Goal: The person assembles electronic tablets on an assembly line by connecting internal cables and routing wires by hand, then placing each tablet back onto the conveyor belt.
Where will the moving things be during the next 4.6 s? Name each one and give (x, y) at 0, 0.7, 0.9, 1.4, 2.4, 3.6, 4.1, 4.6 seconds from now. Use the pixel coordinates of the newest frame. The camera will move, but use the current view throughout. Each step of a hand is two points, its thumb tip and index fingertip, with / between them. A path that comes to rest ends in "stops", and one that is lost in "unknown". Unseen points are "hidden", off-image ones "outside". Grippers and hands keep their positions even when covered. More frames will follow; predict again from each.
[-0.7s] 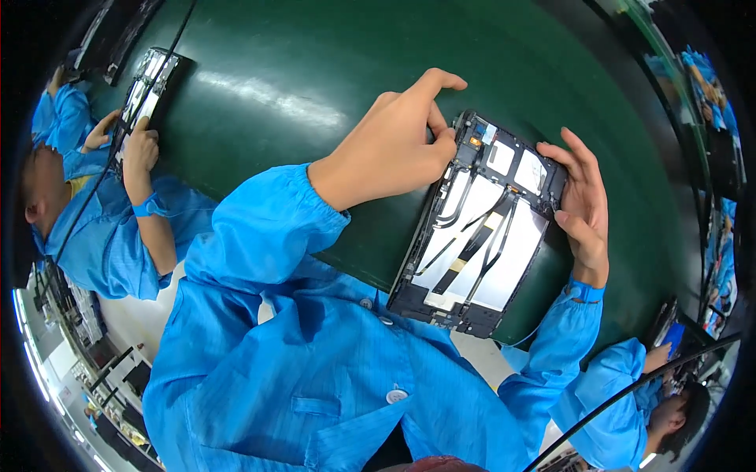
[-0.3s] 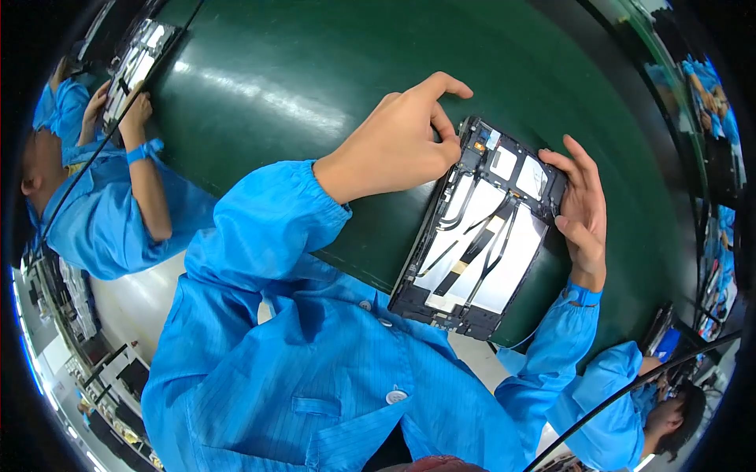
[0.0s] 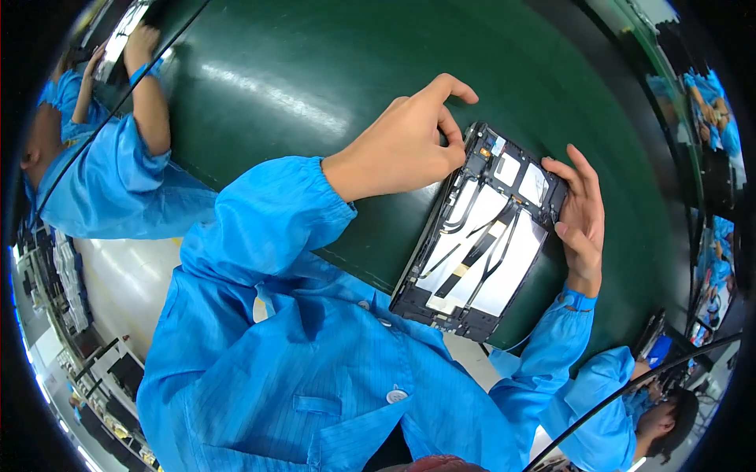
left hand: (454, 150)/(470, 103) (474, 179)/(507, 113) (498, 209)/(539, 180) (410, 260)/(436, 246) (396, 306)/(417, 257) (410, 267)/(425, 227) (411, 247)/(424, 222) (416, 236)/(430, 210)
right hand: (559, 228)/(566, 146) (567, 195)/(571, 174) (479, 250)/(481, 219) (453, 250)/(449, 248) (454, 236)/(448, 230) (466, 220)/(462, 206) (466, 217)/(462, 200) (470, 212)/(463, 184)

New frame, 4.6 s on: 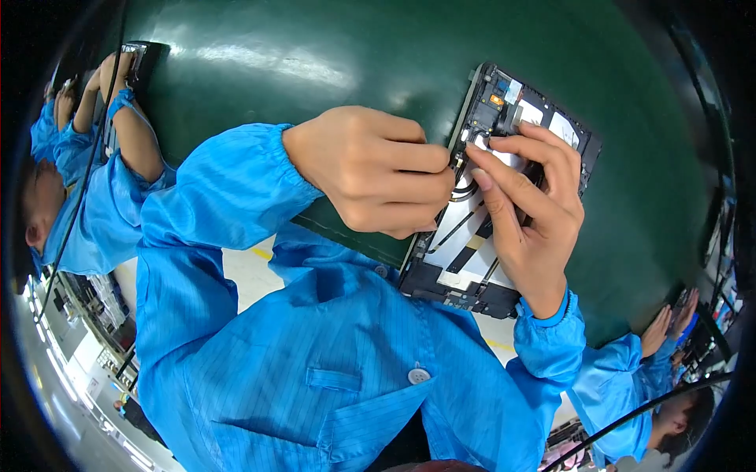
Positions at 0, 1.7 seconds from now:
left hand: (422, 213)/(435, 184) (407, 162)/(428, 147)
right hand: (482, 183)/(469, 155) (457, 126)/(456, 112)

